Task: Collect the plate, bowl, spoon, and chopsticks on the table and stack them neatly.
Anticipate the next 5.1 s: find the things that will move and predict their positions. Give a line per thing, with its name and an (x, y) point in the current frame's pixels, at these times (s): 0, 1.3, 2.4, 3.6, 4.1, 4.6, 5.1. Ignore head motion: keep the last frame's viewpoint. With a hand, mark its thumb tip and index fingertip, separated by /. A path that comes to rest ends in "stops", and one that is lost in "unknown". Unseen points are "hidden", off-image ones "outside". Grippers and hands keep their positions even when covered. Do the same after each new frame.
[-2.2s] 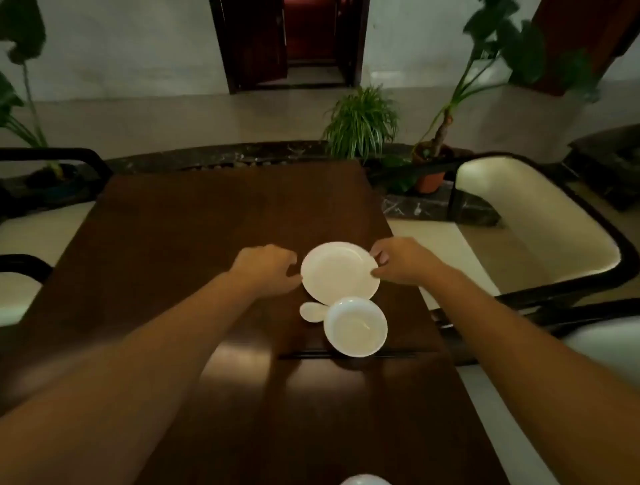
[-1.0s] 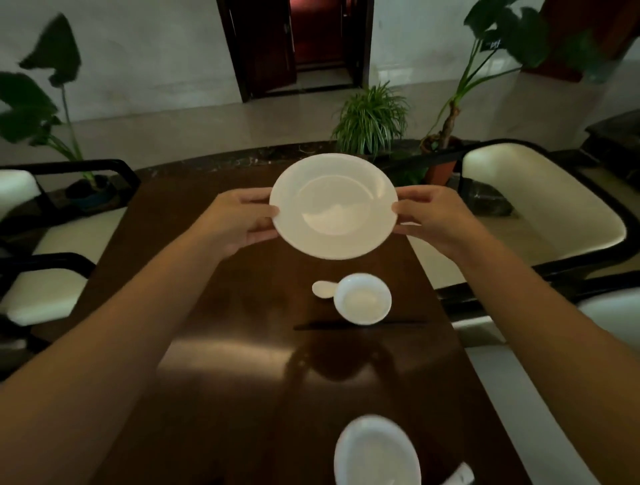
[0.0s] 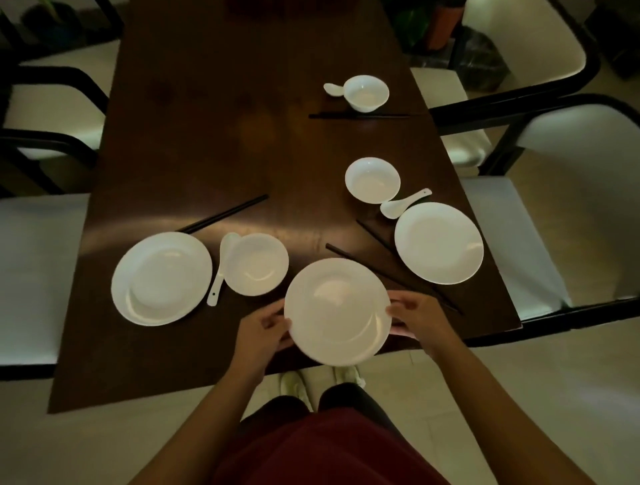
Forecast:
white plate: (337, 311) (352, 315) (352, 315) hidden hidden hidden hidden
white plate: (439, 243) (437, 244) (348, 302) (330, 304) (330, 304) (330, 304) hidden
white plate: (162, 278) (162, 278) (162, 278) (164, 277) (162, 273) (187, 289) (328, 312)
left hand: (288, 320)/(290, 297) (301, 326)/(300, 313) (304, 325)/(300, 314) (157, 320)/(163, 321) (149, 317)/(149, 312) (151, 346)/(153, 332) (289, 339)/(294, 330)
right hand: (388, 309)/(379, 296) (466, 271)/(465, 264) (391, 310)/(383, 298) (370, 316)/(369, 305) (370, 315)/(369, 303) (368, 315)/(368, 305) (378, 296)/(368, 304)

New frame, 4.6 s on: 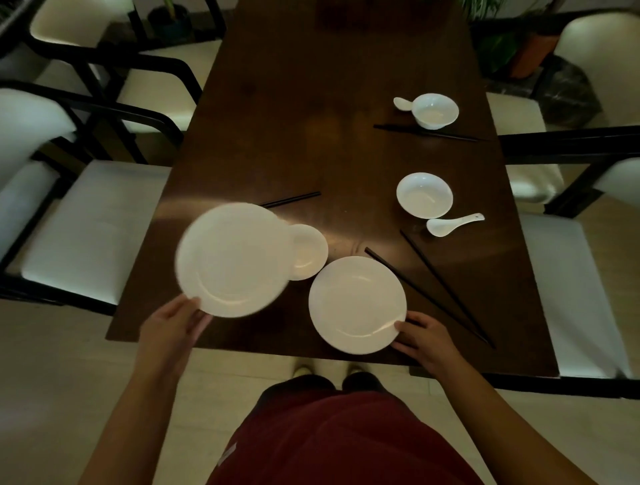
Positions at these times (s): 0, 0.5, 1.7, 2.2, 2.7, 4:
white plate: (235, 260) (357, 312) (357, 301) stops
small white bowl: (304, 251) (304, 251) (297, 252) (312, 237) (363, 293) (359, 291)
left hand: (198, 299)/(201, 288) (314, 326)/(320, 319) (317, 318)/(317, 314) (317, 318)/(317, 312) (318, 317)/(315, 312) (315, 310)/(311, 306)
right hand: (394, 324)/(395, 314) (407, 308)/(395, 313) (324, 250)/(331, 247) (341, 247)/(340, 242) (393, 286)/(390, 280) (444, 205)/(446, 206)

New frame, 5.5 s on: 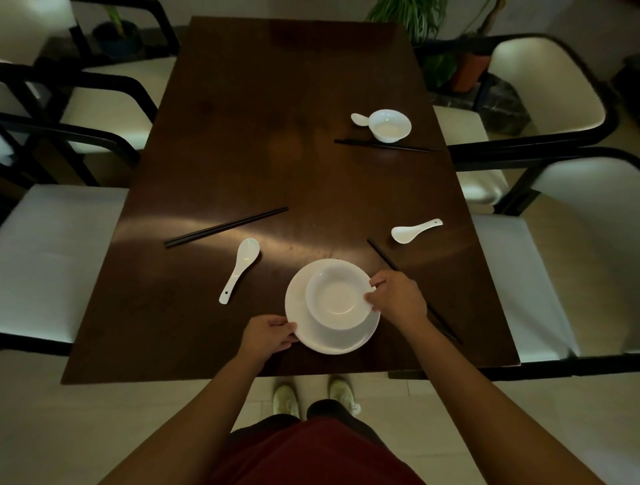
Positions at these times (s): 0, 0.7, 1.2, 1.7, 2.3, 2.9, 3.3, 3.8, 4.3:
small white bowl: (389, 126) (389, 126) (389, 126) (390, 124) (371, 137) (338, 290) (336, 297) stops
left hand: (295, 322)/(290, 320) (348, 160)/(343, 148) (378, 99)/(372, 94) (364, 124)/(365, 127) (337, 136)/(342, 132) (304, 281)/(308, 277) (305, 287)/(306, 284) (305, 288)/(305, 287) (251, 262)/(235, 253)
right hand: (363, 294)/(369, 284) (400, 161)/(406, 152) (413, 113)/(419, 105) (410, 128)/(407, 121) (396, 146)/(397, 132) (369, 295)/(369, 281) (364, 300)/(366, 290) (366, 299)/(369, 288) (422, 243)/(419, 235)

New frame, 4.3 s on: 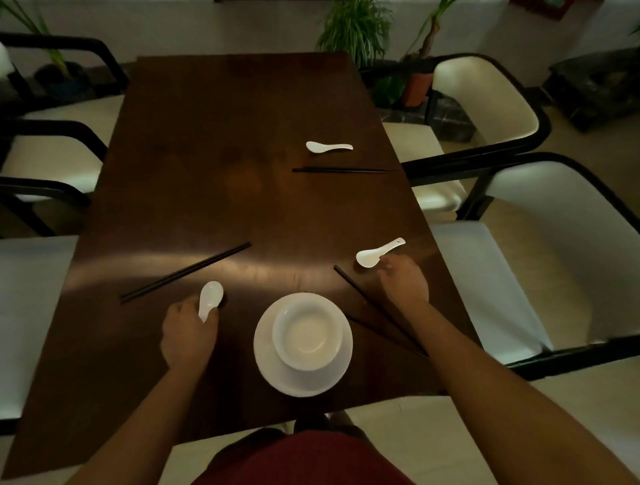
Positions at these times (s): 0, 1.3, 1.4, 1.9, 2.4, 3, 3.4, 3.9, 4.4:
white ceramic spoon: (208, 303) (267, 254) (279, 241) (296, 252) (301, 203) (285, 196) (286, 192) (306, 185) (307, 191)
white ceramic spoon: (379, 252) (296, 237) (287, 241) (294, 241) (304, 183) (293, 166) (294, 161) (312, 154) (310, 169)
white ceramic spoon: (328, 147) (328, 147) (328, 147) (328, 147) (328, 147) (324, 147) (329, 119) (323, 146) (314, 170)
left hand: (213, 309)/(196, 300) (257, 265)/(266, 257) (271, 258)/(277, 251) (274, 256)/(290, 255) (286, 204)/(293, 205) (284, 187)/(289, 183) (290, 182)/(292, 180) (308, 173)/(311, 170) (297, 193)/(301, 189)
right hand: (386, 267)/(382, 259) (296, 239)/(297, 239) (287, 240)/(290, 242) (308, 220)/(306, 209) (322, 161)/(322, 160) (331, 145)/(328, 142) (330, 126)/(330, 128) (319, 152)/(320, 157) (325, 141)/(319, 126)

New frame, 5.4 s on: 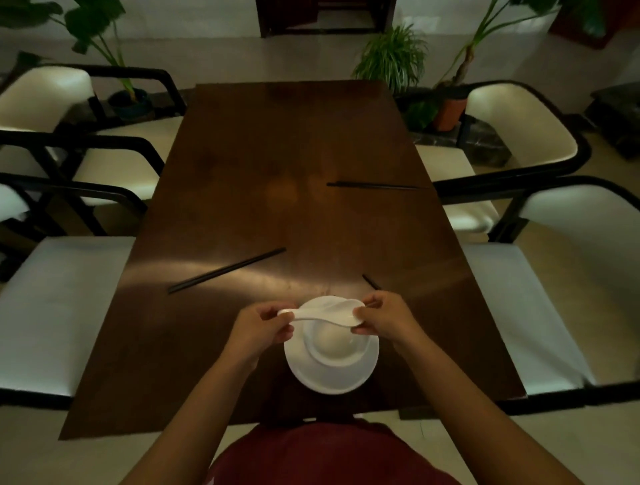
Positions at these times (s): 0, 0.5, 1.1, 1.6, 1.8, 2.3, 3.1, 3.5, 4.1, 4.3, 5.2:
white ceramic spoon: (326, 315) (319, 329) stops
pair of black chopsticks: (227, 270) (227, 270) (227, 270) (227, 270) (229, 274) (248, 272) (264, 253) (328, 248) (338, 248) (351, 223) (373, 182)
pair of black chopsticks: (374, 284) (374, 284) (374, 284) (393, 302) (394, 293) (387, 287) (386, 239) (333, 221) (346, 227) (351, 213) (380, 165)
left hand: (291, 314)/(295, 307) (288, 328)/(292, 323) (259, 303)/(270, 316) (237, 282)/(230, 264) (231, 282)/(228, 269) (241, 274)/(243, 272) (270, 241)/(278, 239) (336, 226)/(349, 229) (350, 229)/(366, 228) (340, 214)/(363, 226) (347, 203)/(360, 208)
right hand: (354, 313)/(355, 309) (347, 321)/(349, 322) (397, 335)/(411, 306) (406, 321)/(410, 318) (409, 314)/(411, 310) (404, 310)/(404, 303) (403, 256)/(397, 251) (350, 214)/(344, 217) (357, 183)/(349, 192) (364, 164)/(357, 170) (389, 147)/(380, 152)

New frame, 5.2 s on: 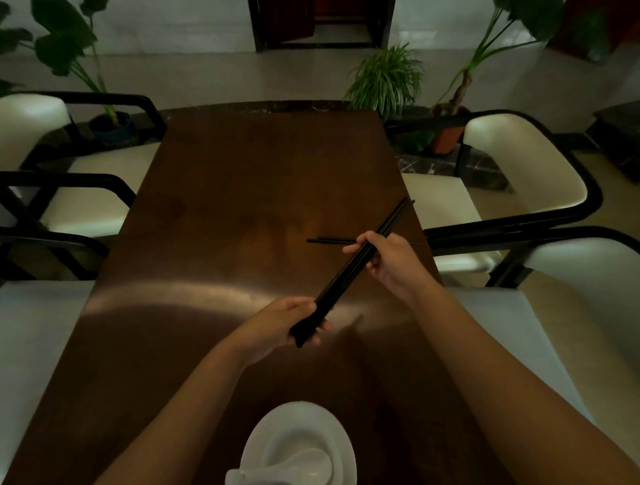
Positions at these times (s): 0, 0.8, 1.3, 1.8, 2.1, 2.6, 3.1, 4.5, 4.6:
pair of black chopsticks: (349, 274) (299, 264) (291, 276) (306, 279) (295, 293) (295, 292) (314, 286) (309, 351) (314, 386)
pair of black chopsticks: (351, 275) (302, 264) (293, 276) (309, 278) (298, 293) (299, 291) (317, 287) (312, 353) (317, 388)
pair of black chopsticks: (358, 242) (353, 245) (354, 248) (318, 292) (312, 300) (308, 301) (314, 292) (316, 350) (321, 383)
left hand: (315, 304)/(332, 307) (301, 289)/(308, 286) (293, 294)/(301, 291) (305, 305)/(318, 299) (297, 315)/(313, 309) (295, 316)/(311, 310) (267, 316)/(307, 321) (231, 409)/(263, 445) (229, 433)/(257, 470)
right hand: (368, 232)/(357, 239) (368, 246)/(366, 244) (369, 256)/(360, 247) (326, 272)/(321, 276) (317, 284)/(312, 288) (344, 265)/(346, 247) (328, 234)/(324, 247) (327, 285)/(320, 295) (334, 317)/(326, 336)

